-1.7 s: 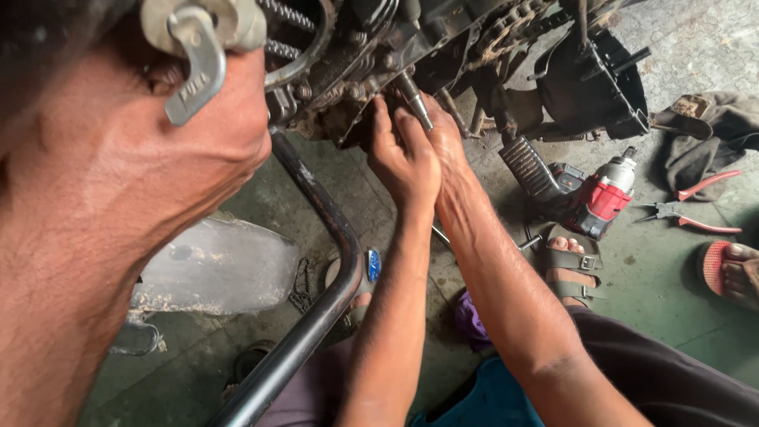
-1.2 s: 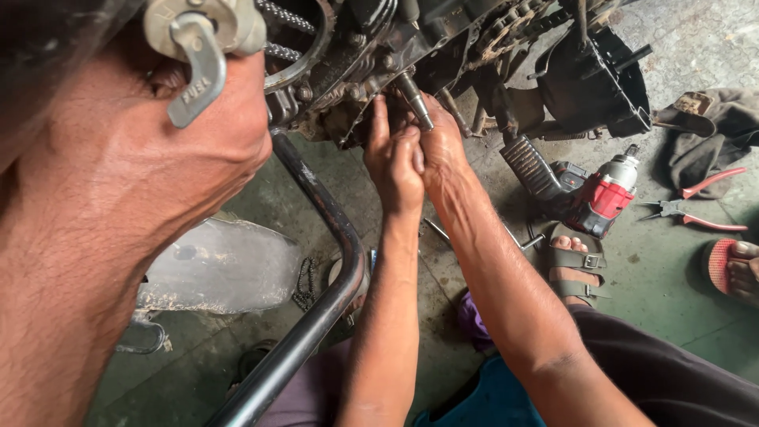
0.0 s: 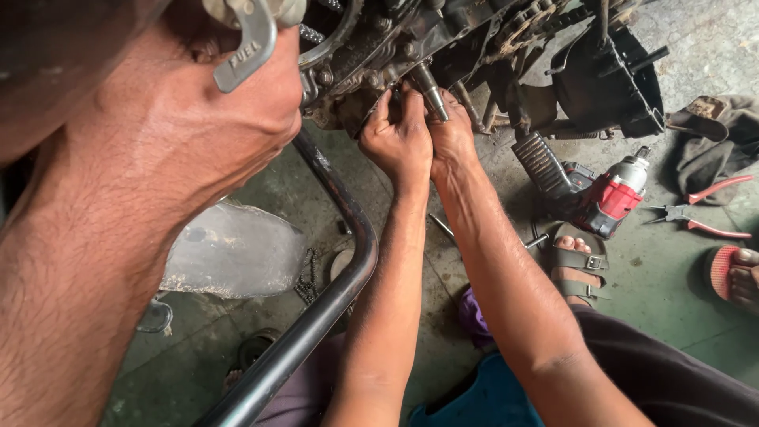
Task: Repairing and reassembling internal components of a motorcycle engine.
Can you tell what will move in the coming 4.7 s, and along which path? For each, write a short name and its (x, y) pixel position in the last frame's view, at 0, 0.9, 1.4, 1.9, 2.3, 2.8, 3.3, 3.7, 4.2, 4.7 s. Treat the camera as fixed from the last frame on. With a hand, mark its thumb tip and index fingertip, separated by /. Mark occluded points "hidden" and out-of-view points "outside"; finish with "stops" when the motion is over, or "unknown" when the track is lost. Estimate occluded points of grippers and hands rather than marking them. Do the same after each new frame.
left hand: (413, 87)/(400, 84) (401, 113)/(401, 100) (381, 104)/(399, 93) (404, 89)/(398, 87) (406, 92)/(399, 88) (410, 92)/(400, 89) (407, 89)/(398, 86) (405, 99)/(402, 92) stops
right hand: (422, 86)/(416, 89) (410, 150)/(420, 77) (405, 157)/(419, 78) (451, 102)/(434, 63) (437, 102)/(434, 65) (432, 96)/(435, 54) (447, 80)/(443, 62) (427, 101)/(426, 66) (429, 95)/(435, 58) (432, 85)/(436, 62)

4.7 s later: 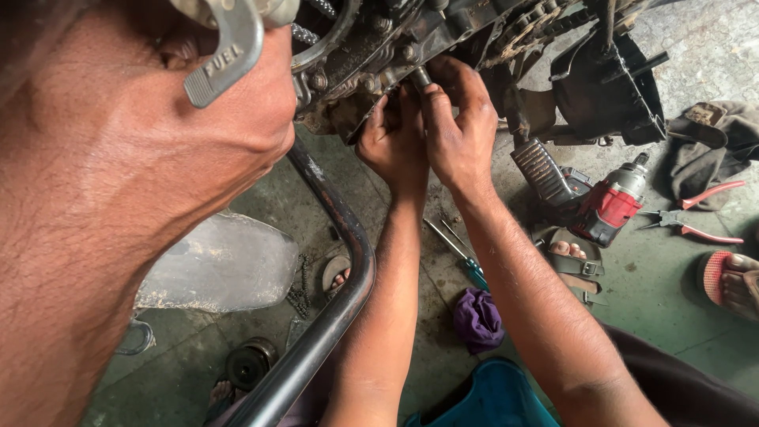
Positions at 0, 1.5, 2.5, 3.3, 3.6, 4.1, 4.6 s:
metal timing chain: (311, 24) (293, 27) (276, 13) (297, 17) (302, 19) (284, 23) (225, 10)
left hand: (407, 98)/(401, 96) (408, 104)/(398, 96) (384, 127)/(392, 99) (416, 108)/(396, 96) (406, 98)/(398, 94) stops
right hand: (435, 87)/(439, 63) (435, 158)/(448, 122) (399, 150)/(415, 77) (429, 122)/(425, 90) (433, 146)/(432, 116) (454, 132)/(444, 113) (441, 117)/(436, 142)

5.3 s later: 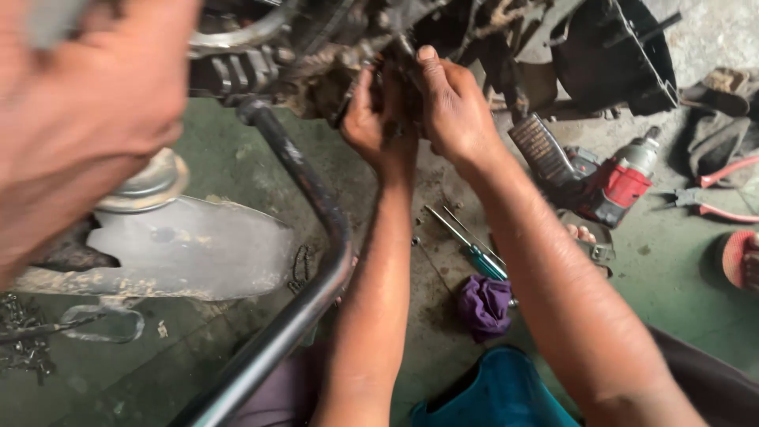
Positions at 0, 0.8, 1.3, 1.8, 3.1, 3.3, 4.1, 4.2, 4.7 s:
left hand: (385, 72)/(379, 60) (389, 91)/(392, 68) (394, 89)/(386, 65) (393, 97)/(377, 55) (415, 80)/(389, 30) (415, 78)/(392, 26) (382, 85)/(374, 47) (373, 82)/(373, 46) (355, 120)/(381, 84)
right hand: (433, 48)/(413, 91) (432, 206)/(438, 217) (439, 165)/(439, 166) (418, 105)/(420, 57) (428, 84)/(431, 40) (441, 92)/(441, 50) (399, 103)/(406, 57) (386, 113)/(402, 58) (365, 137)/(388, 76)

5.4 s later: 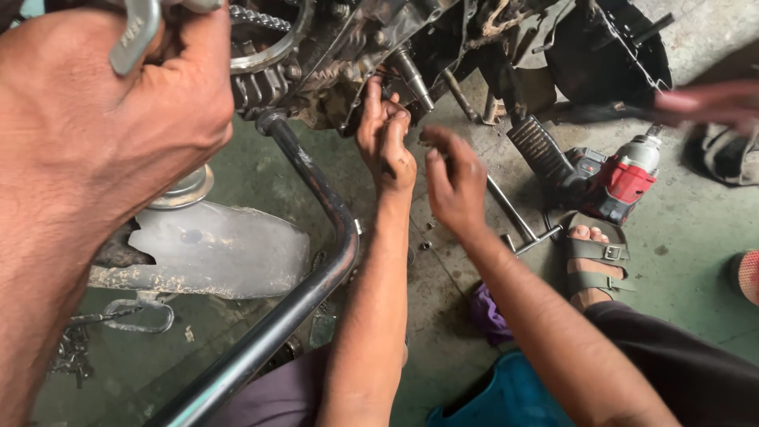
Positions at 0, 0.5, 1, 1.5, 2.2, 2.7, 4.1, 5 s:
metal timing chain: (257, 18) hidden hidden hidden hidden outside hidden hidden
left hand: (397, 113)/(381, 71) (399, 119)/(374, 69) (379, 149)/(374, 117) (373, 244)/(365, 239) (402, 308)/(397, 297) (388, 280)/(378, 267) (394, 281)/(389, 249) (443, 293)/(443, 274)
right hand: (436, 150)/(432, 127) (422, 127)/(424, 97) (399, 113)/(407, 64) (241, 84)/outside (196, 114)/outside (221, 119)/outside (267, 89)/(233, 11) (137, 134)/(139, 68)

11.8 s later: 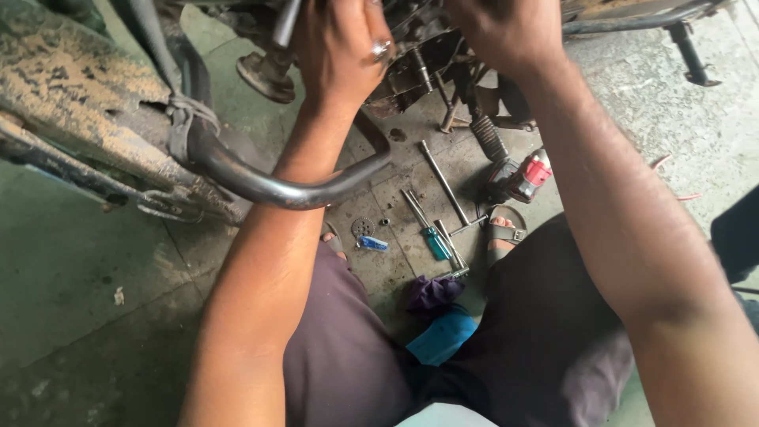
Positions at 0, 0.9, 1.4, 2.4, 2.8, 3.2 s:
left hand: outside outside outside outside (402, 1)/outside (399, 32)/outside

